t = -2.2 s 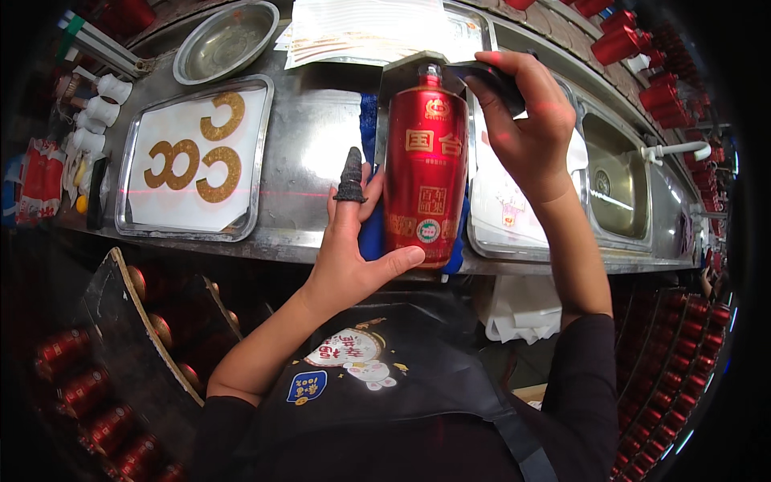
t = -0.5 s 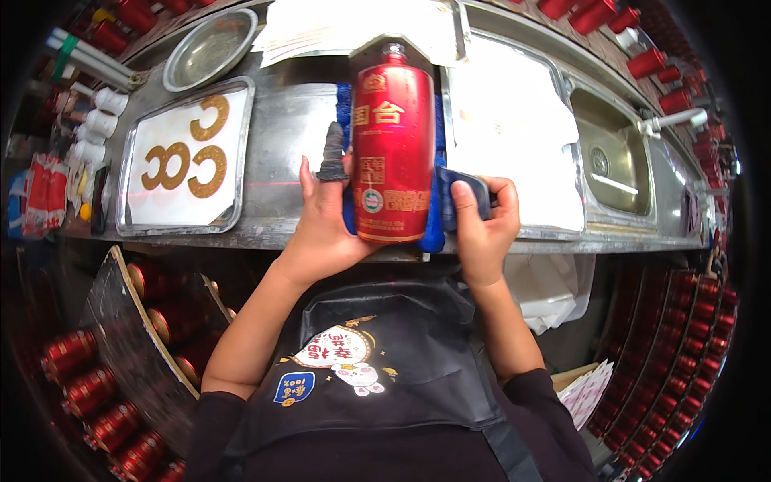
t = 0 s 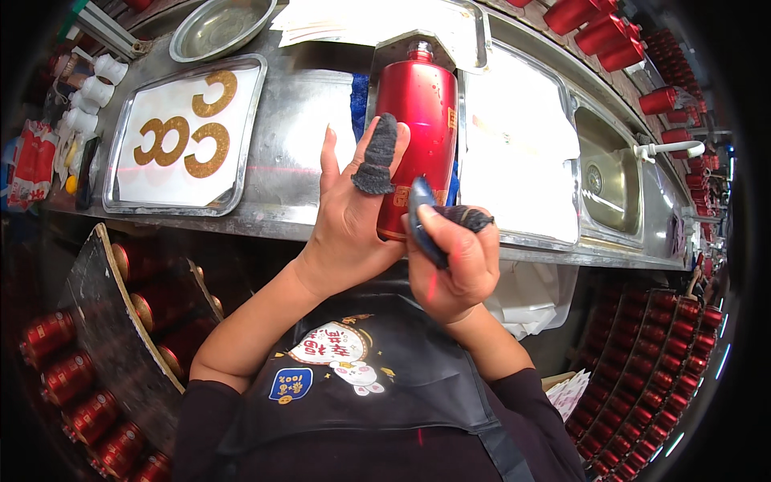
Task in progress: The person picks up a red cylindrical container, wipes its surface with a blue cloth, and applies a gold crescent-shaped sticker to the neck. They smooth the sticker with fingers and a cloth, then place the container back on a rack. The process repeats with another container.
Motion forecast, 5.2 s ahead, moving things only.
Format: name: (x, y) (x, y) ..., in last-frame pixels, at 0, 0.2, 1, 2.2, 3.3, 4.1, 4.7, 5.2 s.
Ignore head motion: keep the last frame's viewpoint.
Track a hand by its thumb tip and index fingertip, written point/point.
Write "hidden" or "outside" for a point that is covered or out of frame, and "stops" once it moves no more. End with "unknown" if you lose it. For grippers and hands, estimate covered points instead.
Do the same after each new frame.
red bottle with gold lettering: (417, 142) (416, 146) (402, 141) (397, 156) (406, 133) (400, 129) stops
dark blue squeegee: (426, 224) (466, 231) (407, 246) (451, 111) (413, 222) (479, 171) (430, 104) (460, 149)
left hand: (417, 223)/(409, 139) (418, 223)/(383, 132) (381, 223)/(366, 148) (389, 237)/(356, 155) (402, 236)/(378, 129) (406, 224)/(375, 117) (410, 224)/(380, 132) (405, 225)/(389, 145)
right hand: (416, 230)/(425, 214) (421, 228)/(440, 209) (411, 256)/(418, 247) (433, 127)/(443, 112) (405, 181)/(412, 172) (463, 165)/(472, 167) (428, 117)/(431, 95) (445, 129)/(462, 132)

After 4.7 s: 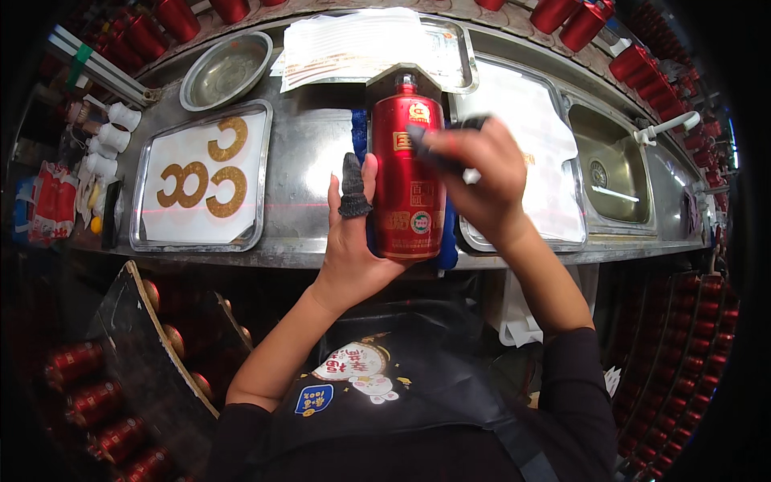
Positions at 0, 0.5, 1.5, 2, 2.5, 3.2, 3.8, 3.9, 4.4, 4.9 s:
red bottle with gold lettering: (408, 172) (409, 172) (432, 189) outside outside hidden hidden hidden hidden hidden
dark blue squeegee: (434, 152) (464, 186) hidden hidden hidden hidden hidden hidden (494, 211) hidden
plain red bottle: hidden hidden hidden hidden hidden hidden outside outside (225, 51) (275, 140)
left hand: (426, 253)/(391, 173) (421, 260)/(401, 185) (378, 89)/(353, 85) outside outside unknown
right hand: (433, 162)/(434, 146) (449, 170)/(465, 168) (455, 259)/(459, 173) (313, 285)/(211, 267) (340, 215)/(287, 163) (366, 246)/(324, 193) (498, 200)/(505, 155) (503, 199)/(512, 161) (473, 190)/(476, 142) (385, 195)/(378, 123)

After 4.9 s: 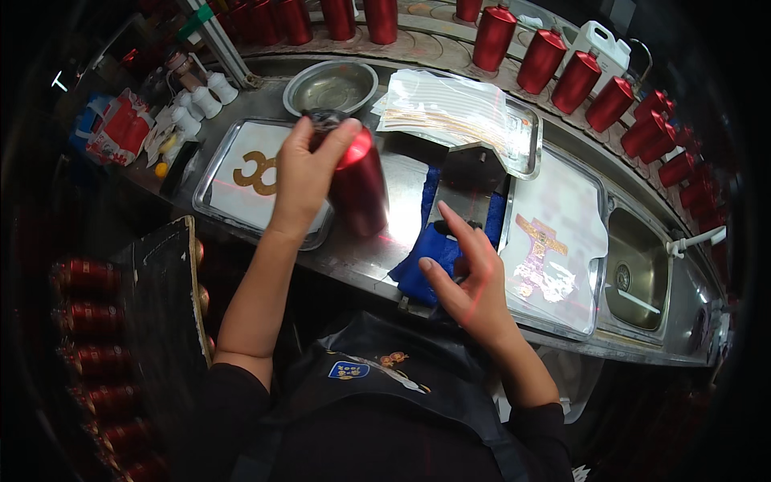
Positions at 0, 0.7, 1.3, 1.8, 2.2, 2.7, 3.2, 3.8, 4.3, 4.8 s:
dark blue squeegee: hidden hidden hidden hidden hidden hidden hidden (426, 249) (349, 304) (464, 226)
plain red bottle: (354, 178) (396, 190) (399, 190) (391, 185) (386, 179) (382, 175) (378, 173) (384, 170) stops
gold crescent sticker: (248, 160) (248, 160) (248, 160) (242, 148) (242, 146) (232, 138) (230, 129) (235, 115) (298, 221) (403, 186)
gold crescent sticker: (264, 168) (264, 168) (264, 168) (264, 168) (252, 164) (246, 155) stops
left hand: (344, 122)/(341, 128) (270, 169)/(260, 168) (235, 163)/(218, 162) (235, 162)/(212, 157) (232, 160)/(212, 153) (222, 153)/(217, 144) (223, 129)/(221, 130) (242, 114)/(231, 118) (287, 208)/(279, 171) (365, 182)/(349, 175)
right hand: (425, 266)/(445, 203) (384, 220)/(416, 154) (385, 221)/(412, 157) (380, 220)/(406, 154) (378, 215)/(402, 153) (377, 214)/(401, 152) (378, 216)/(405, 148) (386, 236)/(410, 195) (331, 241)/(328, 220) (448, 191)/(431, 154)

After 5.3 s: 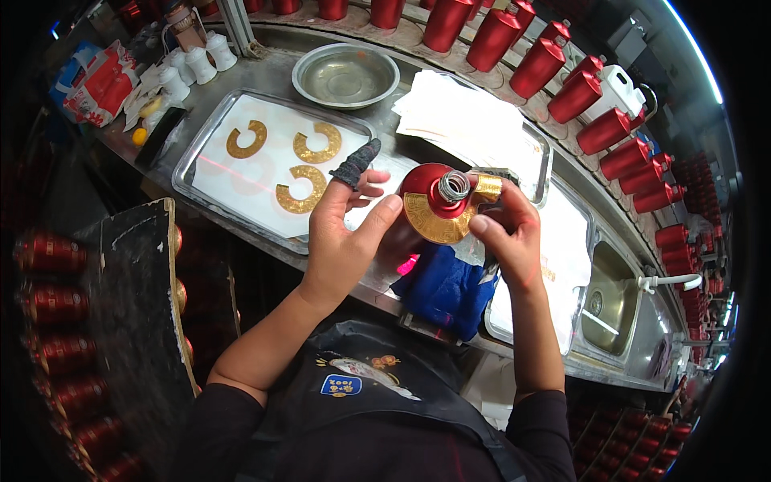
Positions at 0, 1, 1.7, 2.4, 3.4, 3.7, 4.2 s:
dark blue squeegee: (490, 259) (479, 253) (477, 261) (476, 271) (475, 268) hidden hidden

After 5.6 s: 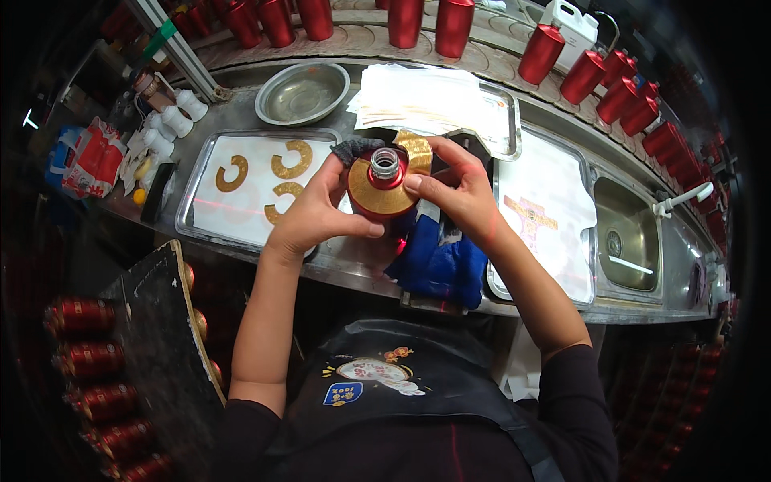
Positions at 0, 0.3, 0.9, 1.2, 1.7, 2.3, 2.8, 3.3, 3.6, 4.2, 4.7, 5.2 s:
dark blue squeegee: hidden hidden (448, 240) (447, 240) (458, 248) (434, 268) (433, 277) (419, 278) (419, 276) (431, 221) (444, 213) (401, 240)
plain red bottle: (383, 188) (380, 196) (383, 198) (383, 195) (375, 213) (375, 219) (374, 220) (369, 216) (368, 218) (369, 211) (370, 213) (376, 217)
gold crescent sticker: (388, 188) (385, 193) (389, 196) (386, 195) (375, 215) (375, 220) (374, 221) (369, 217) (368, 219) (369, 212) (370, 214) (380, 216)
left hand: (397, 235)/(377, 150) (399, 242)/(377, 164) (399, 202)/(386, 160) (403, 199)/(369, 175) (373, 239)/(384, 147) (387, 232)/(381, 174) (380, 234)/(377, 174) (378, 231)/(373, 167) (379, 230)/(374, 166) (377, 241)/(372, 163) (377, 266)/(369, 157) (388, 252)/(378, 176)
right hand: (407, 181)/(401, 149) (409, 190)/(403, 155) (412, 197)/(408, 164) (408, 195)/(405, 162) (430, 198)/(428, 174) (399, 227)/(403, 194) (394, 241)/(401, 194) (390, 232)/(399, 200) (395, 229)/(401, 200) (415, 222)/(423, 197) (426, 196)/(431, 171) (409, 265)/(389, 247)

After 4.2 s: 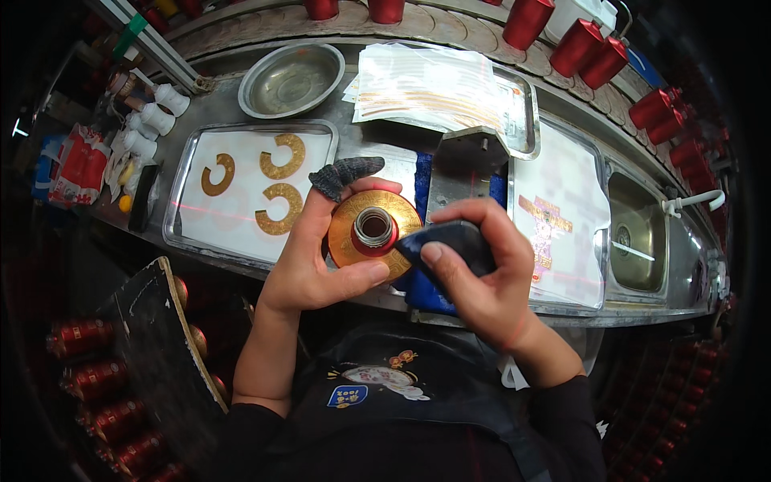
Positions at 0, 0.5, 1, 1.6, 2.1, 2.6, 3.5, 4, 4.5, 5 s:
dark blue squeegee: (448, 248) (463, 239) (414, 277) (420, 267) (432, 252) (427, 251) (425, 255) (414, 284) (451, 205) (463, 165)
plain red bottle: (375, 235) (376, 236) (382, 237) (403, 222) (404, 219) (397, 216) (393, 214) (394, 216) (377, 225) (374, 218)
gold crescent sticker: (375, 236) (376, 237) (386, 236) (407, 220) (407, 217) (400, 213) (397, 212) (394, 216) (378, 224) (374, 215)
left hand: (384, 272)/(375, 173) (385, 297)/(372, 165) (397, 277)/(384, 189) (423, 243)/(378, 185) (416, 266)/(398, 180) (416, 248)/(371, 172) (415, 258)/(377, 177) (432, 246)/(369, 192) (399, 271)/(369, 190) (379, 288)/(356, 162)
right hand: (429, 249)/(438, 219) (442, 217)/(449, 188) (422, 300)/(401, 290) (423, 279)/(399, 275) (425, 257)/(421, 252) (433, 257)/(417, 247) (428, 263)/(412, 246) (426, 293)/(404, 294) (430, 209)/(438, 187) (442, 156)/(450, 140)

